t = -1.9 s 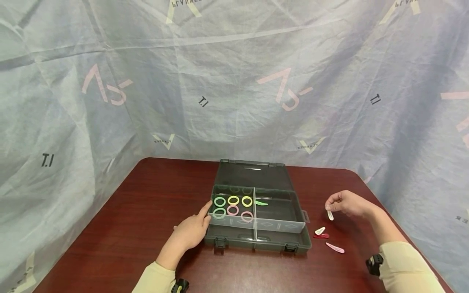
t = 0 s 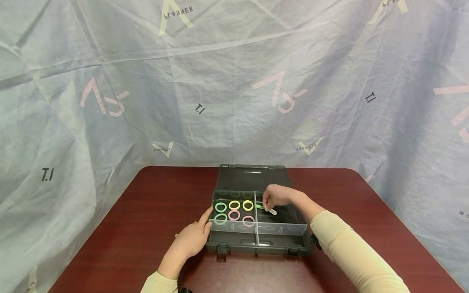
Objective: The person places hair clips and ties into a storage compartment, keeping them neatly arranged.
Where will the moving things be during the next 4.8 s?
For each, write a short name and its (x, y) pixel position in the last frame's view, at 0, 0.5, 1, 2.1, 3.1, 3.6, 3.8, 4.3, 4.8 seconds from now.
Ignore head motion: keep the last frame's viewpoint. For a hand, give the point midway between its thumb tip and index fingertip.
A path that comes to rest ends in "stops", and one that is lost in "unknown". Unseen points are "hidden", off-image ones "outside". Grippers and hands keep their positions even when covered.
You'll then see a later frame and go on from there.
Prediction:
right hand: (269, 210) (263, 211) (262, 212) (268, 204) (309, 212) (322, 226) (324, 229) stops

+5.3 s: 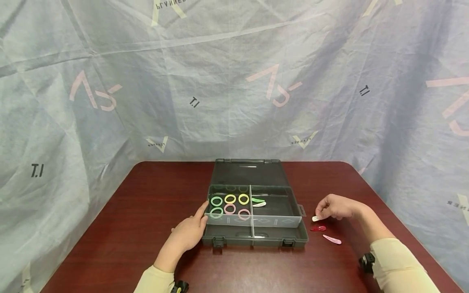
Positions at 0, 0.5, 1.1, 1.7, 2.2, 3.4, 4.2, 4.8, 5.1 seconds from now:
white hair clip: (317, 218) (305, 200) (281, 197) (264, 200) (261, 204) (258, 209) stops
right hand: (322, 219) (310, 201) (287, 199) (270, 201) (266, 205) (264, 210) (264, 206) (271, 195) (285, 189)

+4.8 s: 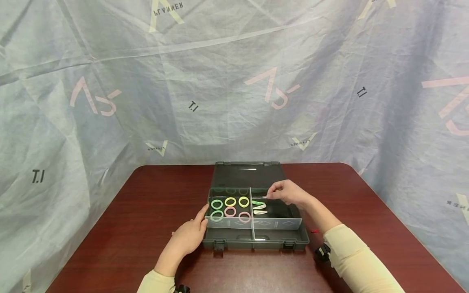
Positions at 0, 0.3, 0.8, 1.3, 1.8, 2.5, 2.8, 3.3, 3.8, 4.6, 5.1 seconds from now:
red hair clip: (316, 232) (316, 232) (316, 232) (316, 232) (317, 230) (318, 229) (316, 223) (304, 204) (283, 200) (263, 213) (261, 216)
right hand: (270, 197) (285, 191) (305, 204) (317, 225) (321, 231) (324, 231) (322, 224) (309, 206) (287, 201) (268, 213) (265, 216)

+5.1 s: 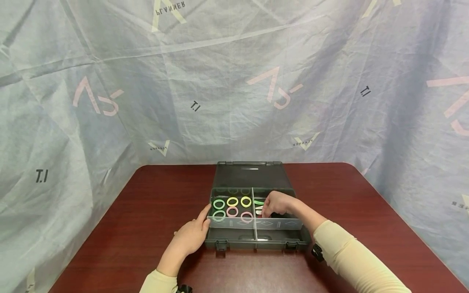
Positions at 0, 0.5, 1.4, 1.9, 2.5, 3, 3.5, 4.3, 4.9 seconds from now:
pink hair clip: (335, 241) (335, 241) (335, 241) (335, 241) (335, 241) (335, 241) (336, 240) (333, 238) (316, 212)
right hand: (267, 216) (266, 217) (277, 202) (299, 209) (318, 223) (330, 236) (339, 242) (338, 240) (322, 213)

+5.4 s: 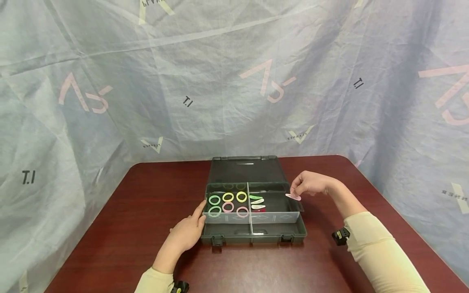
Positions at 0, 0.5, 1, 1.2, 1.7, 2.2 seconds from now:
pink hair clip: (293, 196) (280, 193) (274, 197) (273, 198) stops
right hand: (297, 197) (284, 194) (277, 197) stops

